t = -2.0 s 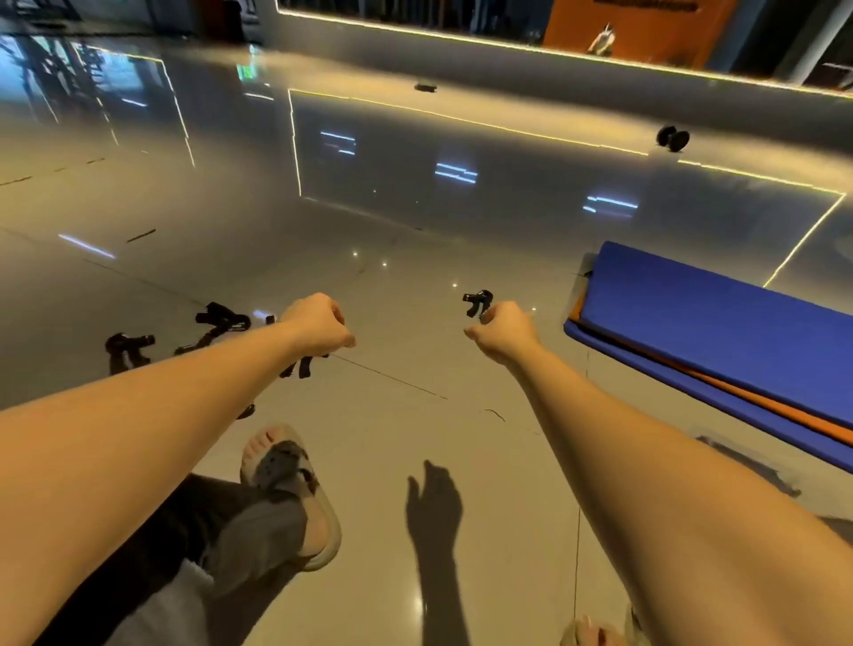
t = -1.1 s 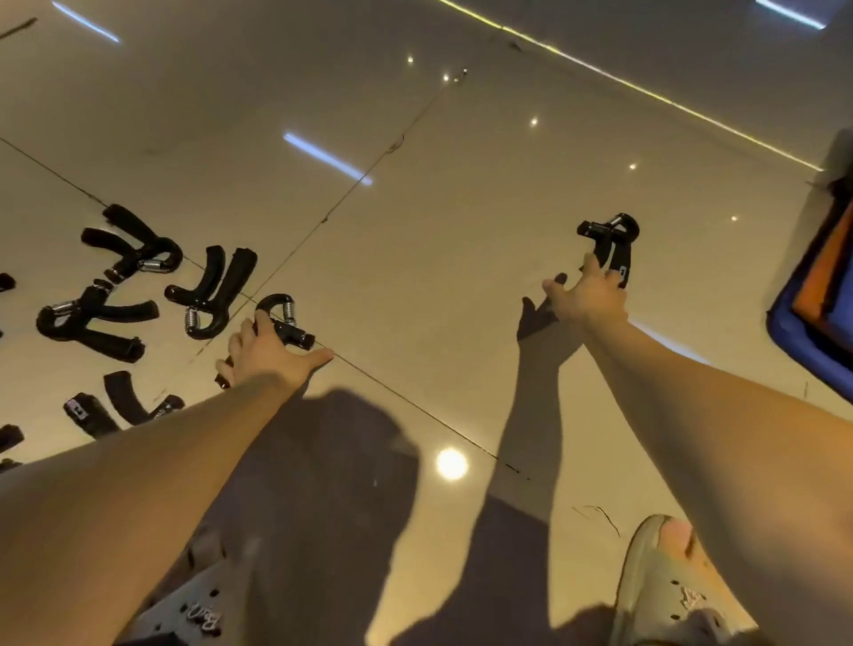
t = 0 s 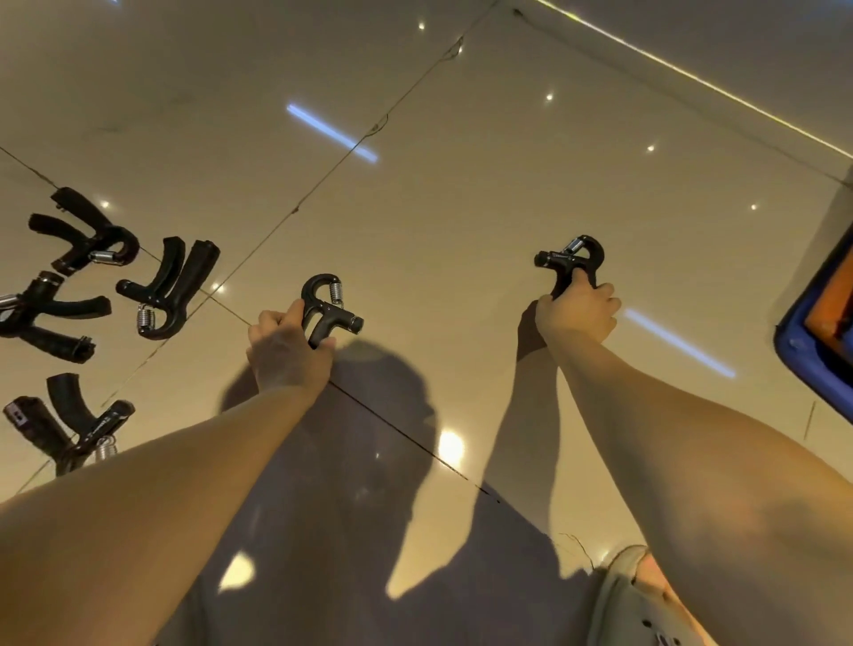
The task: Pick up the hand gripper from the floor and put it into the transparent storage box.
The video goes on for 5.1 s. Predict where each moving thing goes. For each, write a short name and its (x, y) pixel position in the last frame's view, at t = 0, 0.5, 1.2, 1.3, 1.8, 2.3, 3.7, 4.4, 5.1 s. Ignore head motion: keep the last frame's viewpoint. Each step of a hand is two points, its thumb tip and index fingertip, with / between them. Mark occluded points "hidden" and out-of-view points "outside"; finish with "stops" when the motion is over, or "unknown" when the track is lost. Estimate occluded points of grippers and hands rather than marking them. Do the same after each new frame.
black hand gripper: (321, 312) (340, 371) hidden hidden hidden hidden outside outside outside
black hand gripper: (572, 266) (541, 365) hidden hidden hidden hidden outside outside hidden
left hand: (331, 338)/(304, 307) (344, 418)/(330, 383) unknown
right hand: (551, 299)/(573, 284) (541, 397)/(577, 366) unknown

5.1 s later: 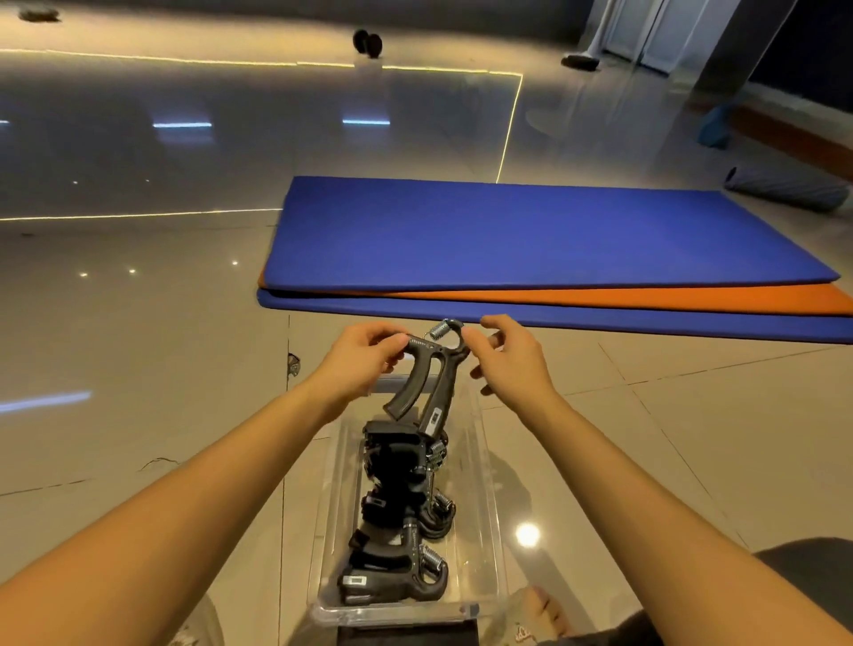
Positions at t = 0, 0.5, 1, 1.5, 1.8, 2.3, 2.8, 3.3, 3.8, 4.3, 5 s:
black hand gripper: (429, 370) (443, 401) (425, 476) (421, 497) (421, 498) (420, 500) (402, 508) stops
left hand: (401, 335)/(415, 338) (448, 429)/(434, 383) (409, 494)/(417, 453) (409, 504)/(418, 472) (403, 508)/(414, 467) (404, 514)/(407, 469) (398, 469)/(397, 433) (11, 540)/(25, 465) unknown
right hand: (466, 328)/(475, 322) (483, 388)/(485, 392) (469, 441)/(483, 419) (470, 456)/(481, 424) (469, 455)/(482, 411) (471, 456)/(484, 412) (437, 437)/(450, 391) (146, 470)/(187, 382) outside outside outside

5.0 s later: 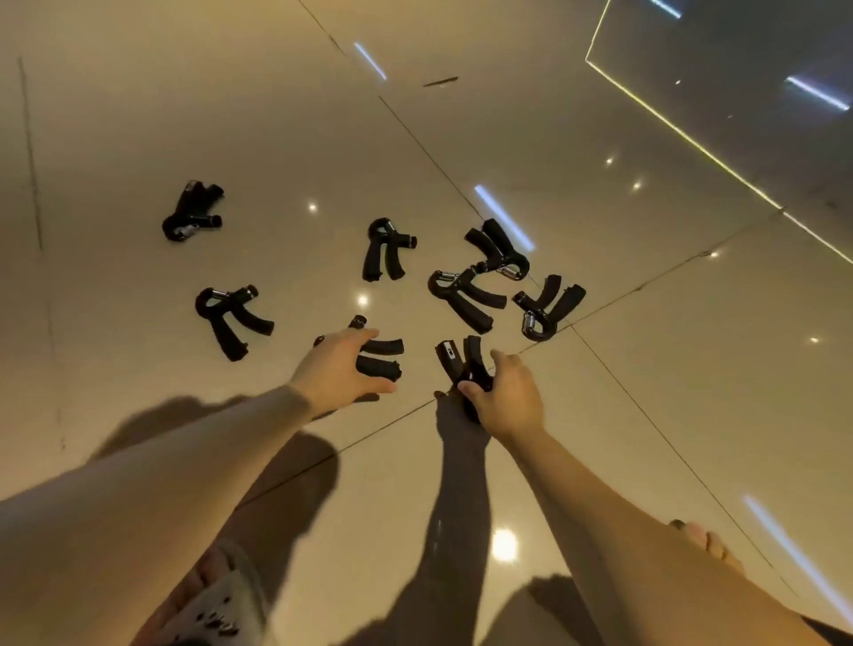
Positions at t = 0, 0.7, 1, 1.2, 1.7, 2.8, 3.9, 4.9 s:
black hand gripper: (363, 354) (369, 355) (403, 351) (453, 359) outside hidden outside outside
black hand gripper: (467, 372) (462, 371) (488, 376) (531, 393) hidden hidden hidden outside
left hand: (393, 387)/(378, 331) (412, 382)/(401, 337) (447, 376)/(440, 325) (491, 403)/(477, 329) unknown
right hand: (459, 380)/(487, 361) (444, 376)/(471, 355) (465, 383)/(499, 356) (501, 400)/(551, 362) outside unknown

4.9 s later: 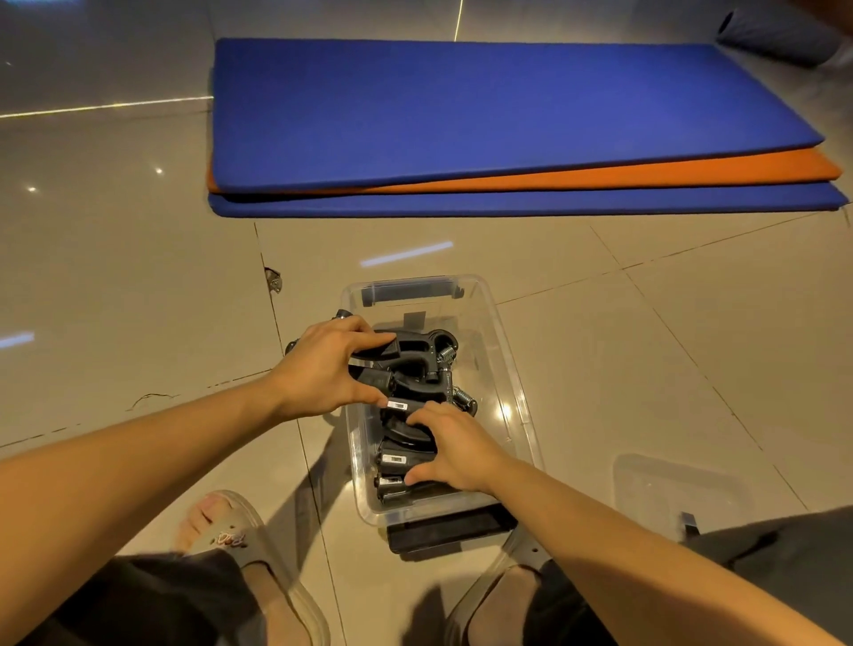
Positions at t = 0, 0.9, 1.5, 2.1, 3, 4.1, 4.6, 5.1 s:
black hand gripper: (343, 354) (354, 356) (355, 357) (426, 340) (453, 336) (441, 324) (439, 334) (435, 345)
black hand gripper: (416, 449) (421, 459) (419, 465) (426, 468) stops
left hand: (389, 393)/(393, 326) (400, 399)/(405, 331) (400, 401)/(405, 333) (451, 397)/(480, 330) (420, 342)/(426, 284) (406, 340)/(416, 310) (406, 356)/(419, 328) (411, 372)/(423, 338)
right hand: (402, 478)/(407, 415) (430, 455)/(437, 408) (429, 459)/(432, 408) (480, 317)/(461, 325) (488, 300)/(477, 312) (490, 305)/(486, 319) (492, 338)/(477, 325) (441, 379)/(463, 300)

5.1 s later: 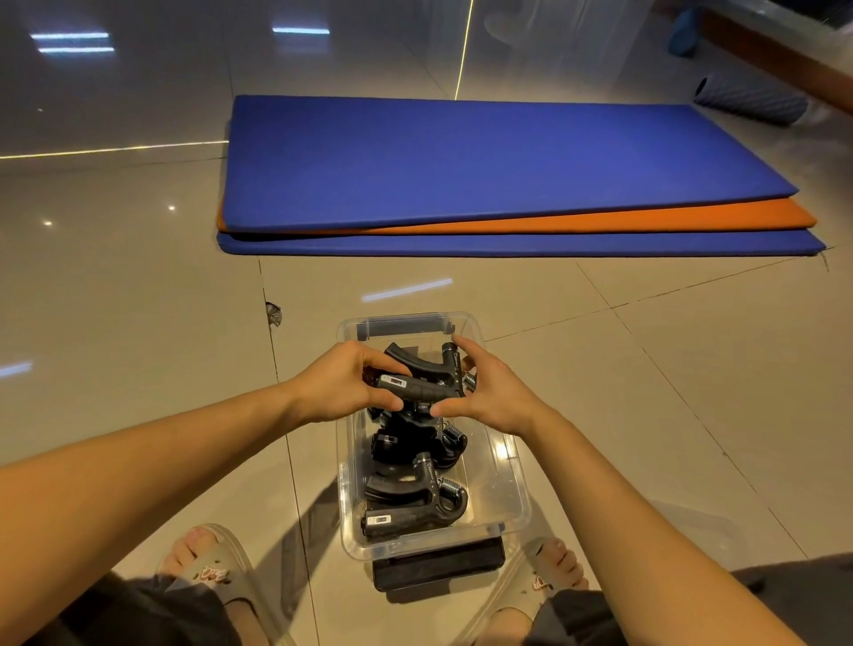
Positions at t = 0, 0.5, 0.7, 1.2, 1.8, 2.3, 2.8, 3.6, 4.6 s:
black hand gripper: (424, 378) (411, 414) (412, 425) (411, 430) (411, 430) (408, 446) stops
left hand: (400, 404)/(413, 371) (363, 424)/(355, 345) (358, 450)/(350, 348) (360, 451)/(353, 346) (359, 452)/(353, 348) (335, 458)/(333, 367) outside unknown
right hand: (430, 411)/(452, 336) (421, 446)/(439, 374) (423, 453)/(438, 385) (440, 448)/(434, 397) (443, 450)/(437, 401) (414, 416)/(421, 378) outside outside outside

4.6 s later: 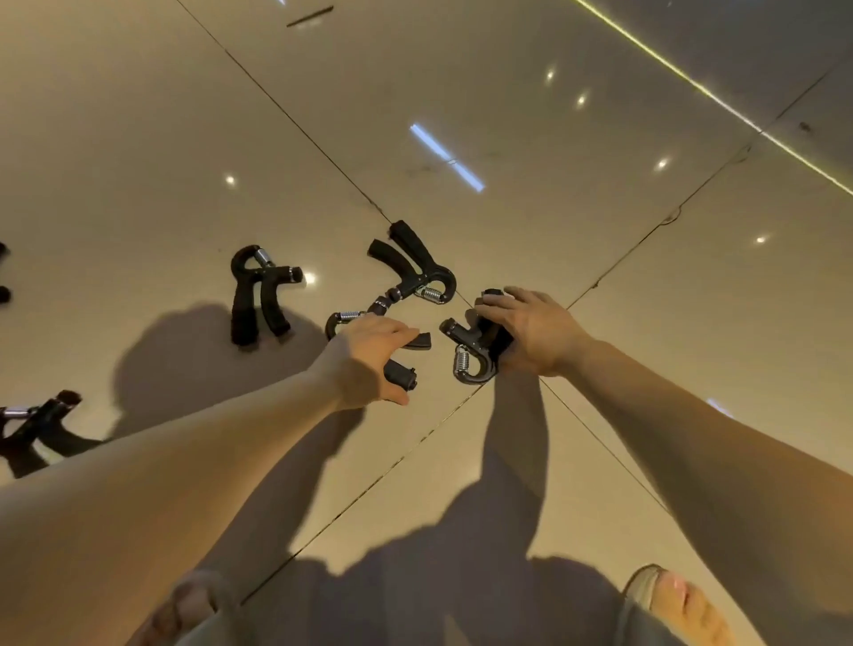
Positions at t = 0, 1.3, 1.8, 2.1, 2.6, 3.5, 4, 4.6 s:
black hand gripper: (373, 345) hidden hidden hidden hidden hidden outside outside
black hand gripper: (477, 341) outside hidden hidden hidden hidden outside outside
right hand: (496, 361)/(473, 311) outside unknown

